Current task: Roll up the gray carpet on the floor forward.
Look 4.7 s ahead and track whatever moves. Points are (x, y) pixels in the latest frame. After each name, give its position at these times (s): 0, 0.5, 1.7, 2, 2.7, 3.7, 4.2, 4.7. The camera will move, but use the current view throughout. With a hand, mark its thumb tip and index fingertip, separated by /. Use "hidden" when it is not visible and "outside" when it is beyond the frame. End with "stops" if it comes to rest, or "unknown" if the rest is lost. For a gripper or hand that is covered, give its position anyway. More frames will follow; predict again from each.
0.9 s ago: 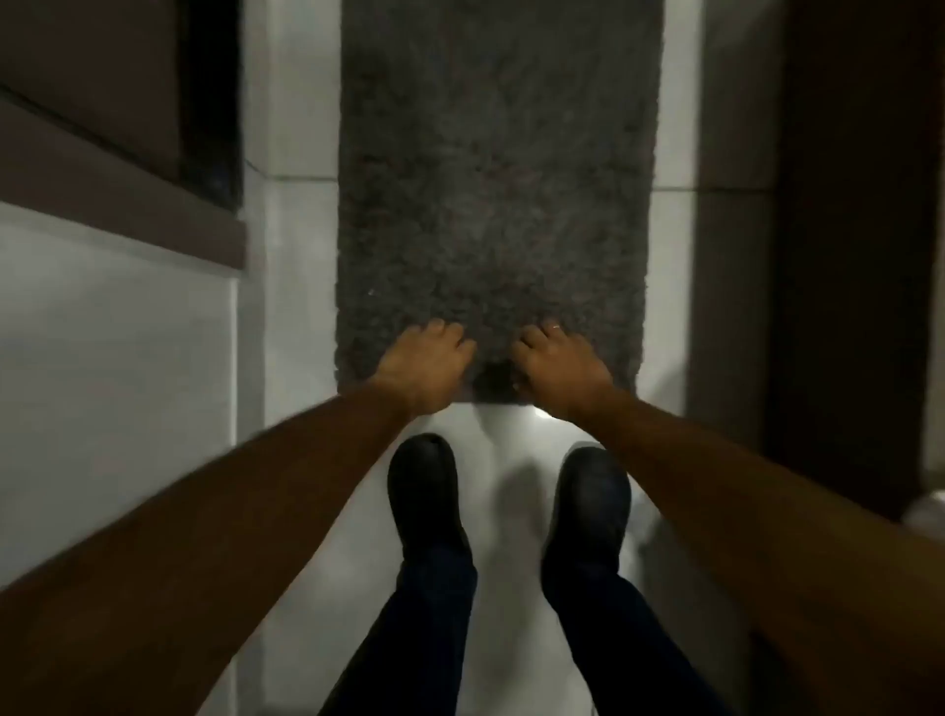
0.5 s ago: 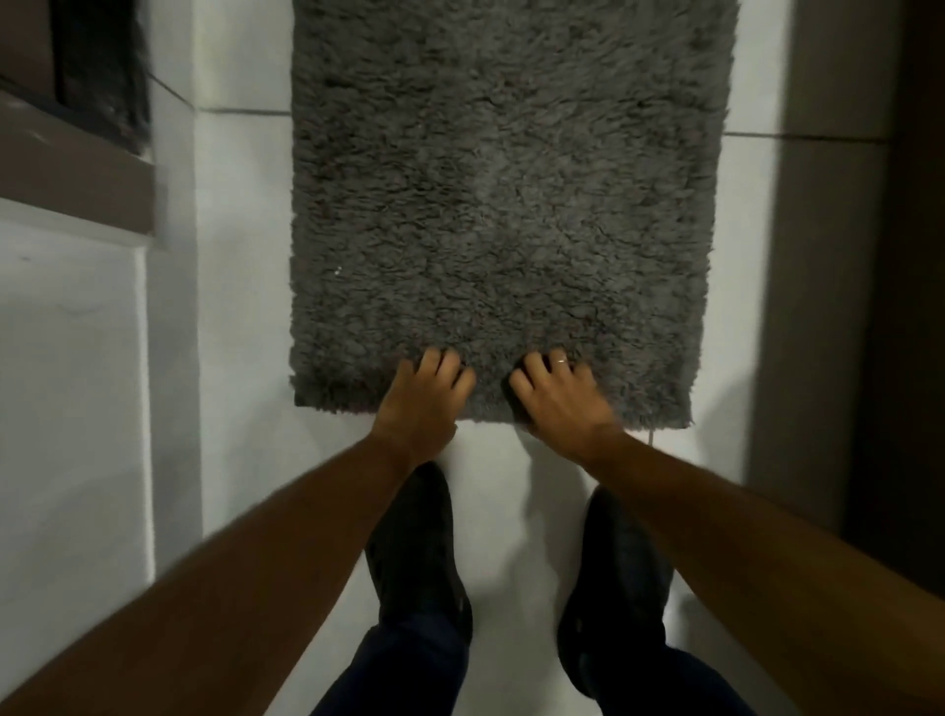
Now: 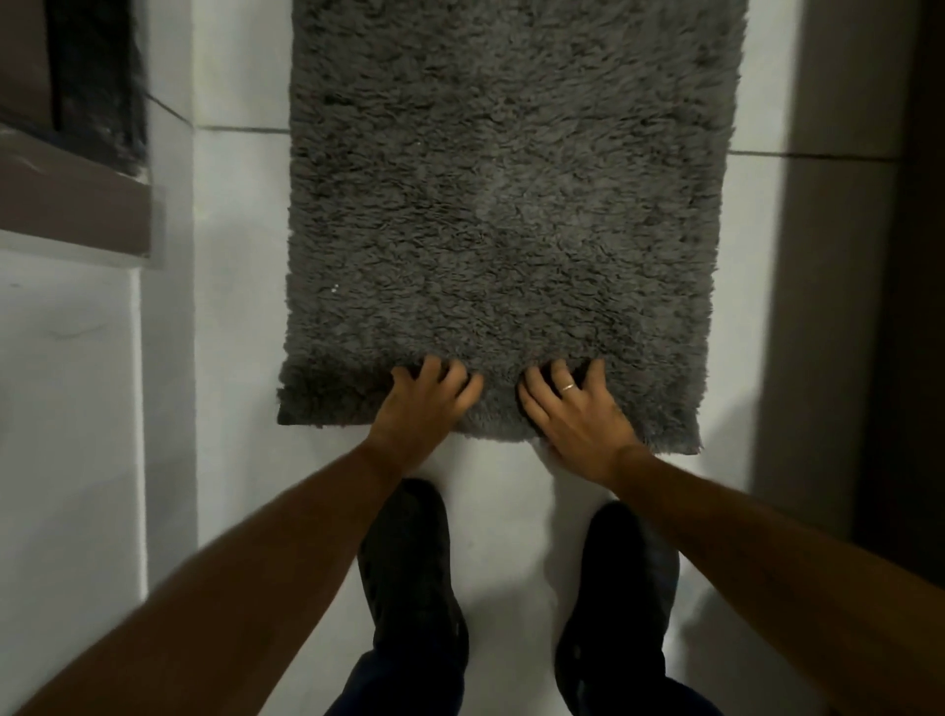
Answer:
gray shaggy carpet with cream backing: (505, 219) (507, 158) (519, 164) (518, 152) (529, 134) (551, 216) (549, 197) (566, 216)
left hand: (439, 423)/(463, 387) (413, 325)/(425, 297) (409, 345)/(435, 325) (429, 412)/(450, 328) (415, 310)/(432, 279) (424, 370)/(437, 327) (467, 375)/(468, 287) (468, 300)/(481, 249)
right hand: (550, 432)/(533, 382) (582, 342)/(583, 317) (592, 369)/(586, 326) (581, 387)/(569, 311) (571, 334)/(575, 286) (576, 384)/(582, 323) (564, 331)/(577, 271) (560, 364)/(580, 272)

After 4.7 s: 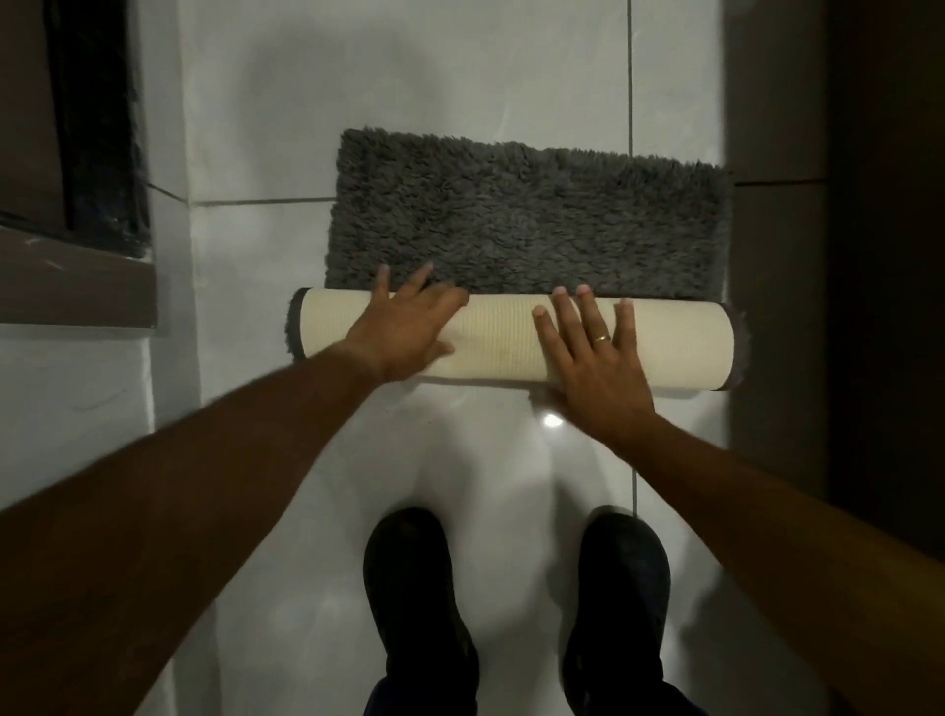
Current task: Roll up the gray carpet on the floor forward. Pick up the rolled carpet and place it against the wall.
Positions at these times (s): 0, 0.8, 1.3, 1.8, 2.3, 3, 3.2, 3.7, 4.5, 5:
gray shaggy carpet with cream backing: (521, 270) (527, 250) (518, 353) (516, 337) (535, 339) outside outside hidden hidden outside
left hand: (447, 342)/(455, 295) (438, 319)/(464, 251) (428, 398)/(433, 336) (490, 359)/(460, 283) (491, 372)/(469, 315) (534, 151)/(430, 40) outside unknown
right hand: (537, 392)/(546, 308) (566, 328)/(552, 256) (549, 384)/(552, 323) (532, 385)/(543, 277) (533, 391)/(576, 309) outside outside unknown

